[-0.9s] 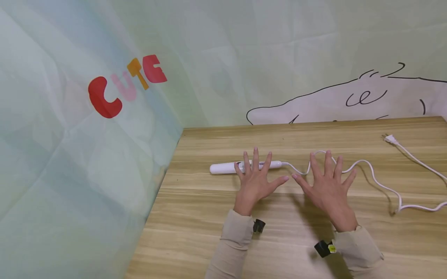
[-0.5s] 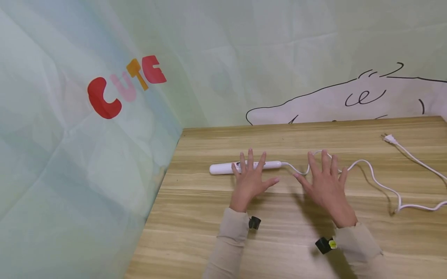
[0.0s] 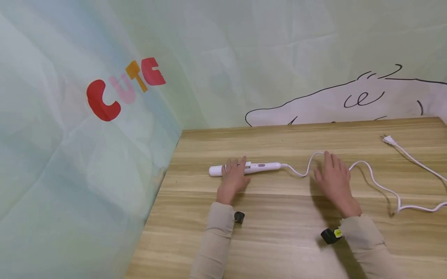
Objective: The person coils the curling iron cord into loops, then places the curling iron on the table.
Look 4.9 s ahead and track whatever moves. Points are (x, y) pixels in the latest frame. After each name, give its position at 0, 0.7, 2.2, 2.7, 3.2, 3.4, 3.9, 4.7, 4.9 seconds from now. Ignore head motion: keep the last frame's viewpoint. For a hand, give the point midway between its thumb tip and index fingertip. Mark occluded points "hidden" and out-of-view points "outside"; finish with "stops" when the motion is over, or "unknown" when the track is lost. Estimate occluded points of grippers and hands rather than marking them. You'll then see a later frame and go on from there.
white curling iron with cord: (245, 168) (245, 168) (265, 177) (256, 167) (263, 168) (268, 170) (275, 186) (270, 177) (268, 172)
left hand: (241, 166) (237, 168) (252, 180) (245, 172) (250, 174) (252, 176) (257, 188) (256, 183) (253, 178)
right hand: (311, 159) (314, 161) (286, 161) (288, 181) (297, 179) (299, 177) (303, 170) (297, 161) (293, 165)

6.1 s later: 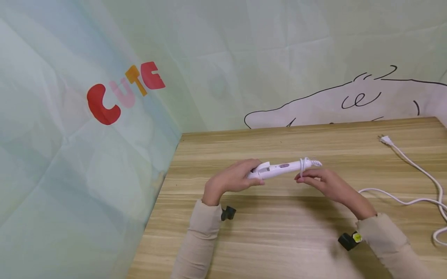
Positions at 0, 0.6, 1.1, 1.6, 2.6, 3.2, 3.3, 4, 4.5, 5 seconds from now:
white curling iron with cord: (270, 171) (274, 180) (277, 185) (276, 181) (271, 173) (270, 173) (271, 173) (272, 171) (272, 169) (277, 174)
left hand: (254, 177) (255, 185) (257, 190) (258, 186) (255, 180) (254, 178) (253, 179) (255, 176) (256, 173) (261, 179)
right hand: (289, 180) (298, 173) (298, 161) (298, 160) (294, 175) (294, 190) (293, 190) (291, 186) (287, 186) (294, 180)

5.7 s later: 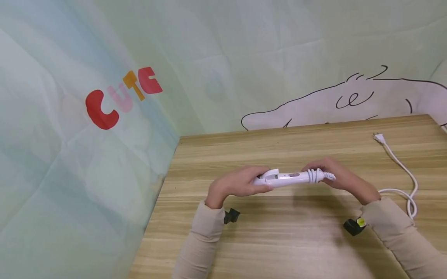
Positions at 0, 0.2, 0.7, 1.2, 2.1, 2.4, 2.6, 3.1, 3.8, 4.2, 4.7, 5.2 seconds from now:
white curling iron with cord: (279, 179) (278, 180) (282, 183) (281, 179) (273, 169) (272, 168) (272, 166) (275, 171) (285, 181) (283, 181) (276, 173) (271, 168)
left hand: (260, 185) (259, 185) (263, 188) (263, 183) (258, 174) (256, 172) (257, 171) (258, 177) (266, 185) (266, 184) (259, 178) (254, 173)
right hand: (296, 174) (299, 169) (298, 165) (296, 166) (295, 171) (290, 179) (287, 180) (293, 173) (298, 159) (297, 159) (294, 165) (292, 182)

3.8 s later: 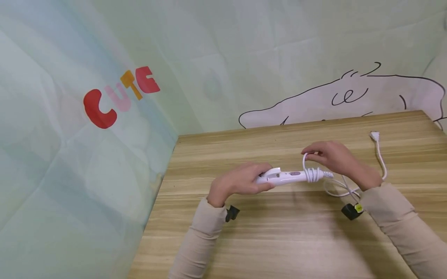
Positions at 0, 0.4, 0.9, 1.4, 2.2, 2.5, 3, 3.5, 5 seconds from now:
white curling iron with cord: (281, 177) (279, 177) (272, 169) (267, 165) (268, 160) (269, 162) (276, 169) (282, 177) (276, 172)
left hand: (262, 182) (263, 180) (256, 174) (250, 169) (251, 166) (253, 167) (257, 175) (262, 182) (261, 175)
right hand: (294, 156) (292, 156) (289, 162) (287, 178) (286, 167) (288, 164) (291, 158) (288, 154) (287, 166)

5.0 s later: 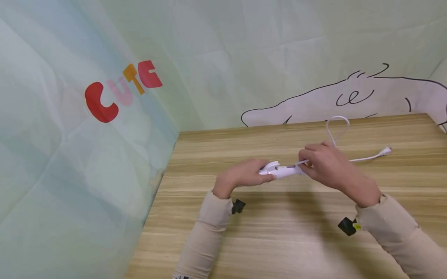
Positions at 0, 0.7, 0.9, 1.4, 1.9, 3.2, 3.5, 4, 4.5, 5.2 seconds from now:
white curling iron with cord: (279, 172) (269, 160) (270, 160) (277, 164) (284, 171) (283, 178) (279, 172) (274, 166) (272, 164) (274, 161)
left hand: (264, 175) (253, 164) (254, 165) (261, 169) (268, 177) (267, 181) (264, 176) (260, 168) stops
right hand: (290, 166) (288, 177) (287, 176) (287, 169) unknown

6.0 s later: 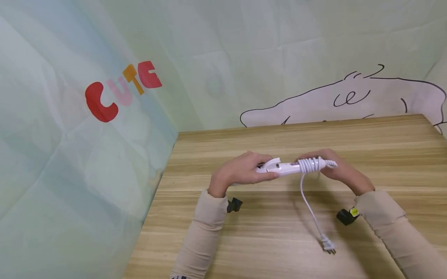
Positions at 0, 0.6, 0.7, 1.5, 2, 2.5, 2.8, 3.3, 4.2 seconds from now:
white curling iron with cord: (281, 169) (286, 175) (286, 175) (281, 170) (271, 160) (272, 161) (275, 163) (282, 169) (286, 178)
left hand: (263, 174) (267, 179) (267, 179) (265, 175) (256, 165) (257, 165) (260, 166) (265, 174) (269, 180)
right hand: (293, 164) (290, 149) (292, 147) (293, 151) (288, 164) (281, 179) (284, 174) (288, 167) (289, 155)

